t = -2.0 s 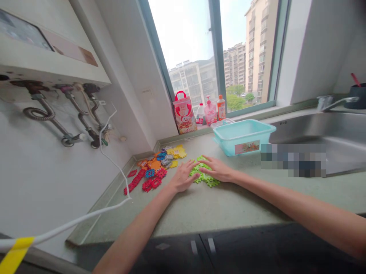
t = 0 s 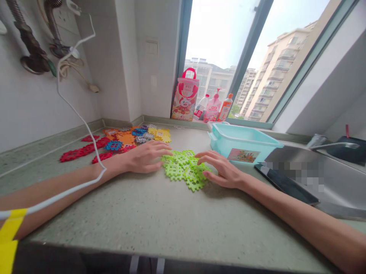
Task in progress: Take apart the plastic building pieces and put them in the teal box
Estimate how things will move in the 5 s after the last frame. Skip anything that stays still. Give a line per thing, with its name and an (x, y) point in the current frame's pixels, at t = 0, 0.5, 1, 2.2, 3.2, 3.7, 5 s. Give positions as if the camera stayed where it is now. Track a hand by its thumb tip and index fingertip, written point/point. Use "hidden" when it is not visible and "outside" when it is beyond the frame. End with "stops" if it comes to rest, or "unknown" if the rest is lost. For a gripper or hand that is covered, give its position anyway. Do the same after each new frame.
handful of green building pieces: hidden hidden hidden (197, 158) (195, 170) (198, 166) (202, 167)
left hand: (162, 165)/(175, 160) (160, 158)/(163, 154) (161, 154)/(160, 148) (162, 159)/(164, 150) (168, 173)/(174, 163) (172, 174)/(175, 166) (171, 174)/(178, 163)
right hand: (203, 173)/(197, 169) (208, 166)/(196, 165) (204, 166)/(197, 164) (208, 155)/(204, 154) (190, 177)/(192, 172) (198, 173)/(198, 167) (196, 172)/(200, 166)

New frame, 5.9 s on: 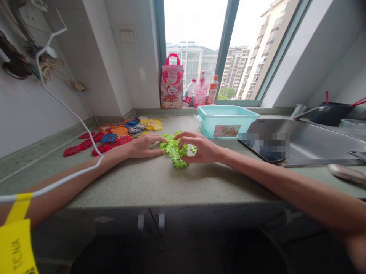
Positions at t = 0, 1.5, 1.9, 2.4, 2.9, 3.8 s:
small stack of green building pieces: hidden (197, 150) (197, 150) (196, 147) (184, 151) (186, 150)
left hand: (164, 152)/(168, 144) (163, 150)/(167, 142) (163, 150)/(167, 143) (163, 150)/(168, 142) (167, 155)/(174, 147) (160, 142)/(163, 133)
right hand: (181, 158)/(180, 153) (222, 111)/(224, 117) (203, 130)/(199, 129) (197, 153)/(189, 147) (180, 160)/(176, 154) (183, 158)/(178, 149)

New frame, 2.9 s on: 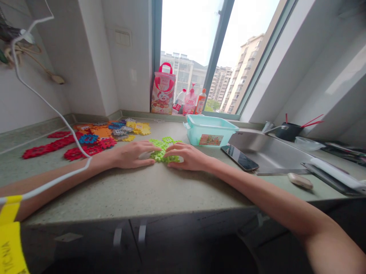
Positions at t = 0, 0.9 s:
left hand: (154, 162)/(162, 153) (148, 147)/(151, 139)

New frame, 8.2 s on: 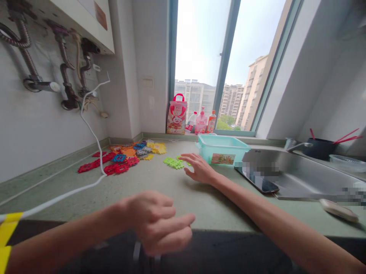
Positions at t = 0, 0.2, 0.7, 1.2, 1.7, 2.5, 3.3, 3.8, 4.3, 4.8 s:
green plastic building pieces: (175, 163) (175, 163) (175, 163) (177, 164) (175, 164) (171, 165) (178, 160) (182, 165) (183, 162) (180, 165)
left hand: (173, 230)/(175, 222) (167, 180)/(164, 179) (163, 167)/(164, 163) (178, 166)/(180, 160) (177, 168)/(179, 161) (171, 170)/(173, 159) (177, 167)/(179, 158) (173, 162)/(169, 162) (174, 169)/(176, 165) (169, 160)/(159, 163)
right hand: (184, 169)/(176, 161) (182, 166)/(178, 158) (185, 159)/(180, 157) (181, 170)/(175, 162) (181, 163)/(179, 158) (176, 169)/(174, 165) (180, 162)/(178, 155) (178, 170)/(179, 165) (182, 163)/(181, 158) (178, 170)/(176, 164)

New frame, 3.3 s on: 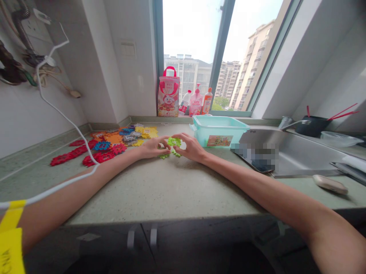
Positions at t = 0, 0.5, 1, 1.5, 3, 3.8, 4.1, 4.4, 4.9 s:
left hand: (171, 152)/(173, 142) (167, 147)/(163, 147) (169, 154)/(170, 149) (162, 145)/(151, 149) (166, 152)/(162, 153) stops
right hand: (174, 147)/(171, 139) (173, 155)/(174, 149) (177, 147)/(175, 142) (172, 155)/(170, 149) stops

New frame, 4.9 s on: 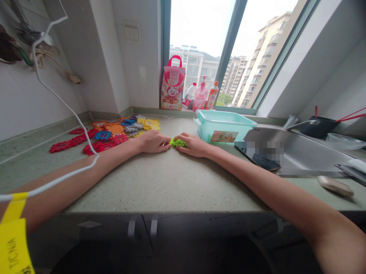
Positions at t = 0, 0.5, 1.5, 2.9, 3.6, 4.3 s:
left hand: (169, 146)/(164, 147) (169, 146)/(165, 147) (169, 146)/(165, 147) (169, 146)/(164, 147) (169, 146)/(163, 147) (169, 145)/(170, 143)

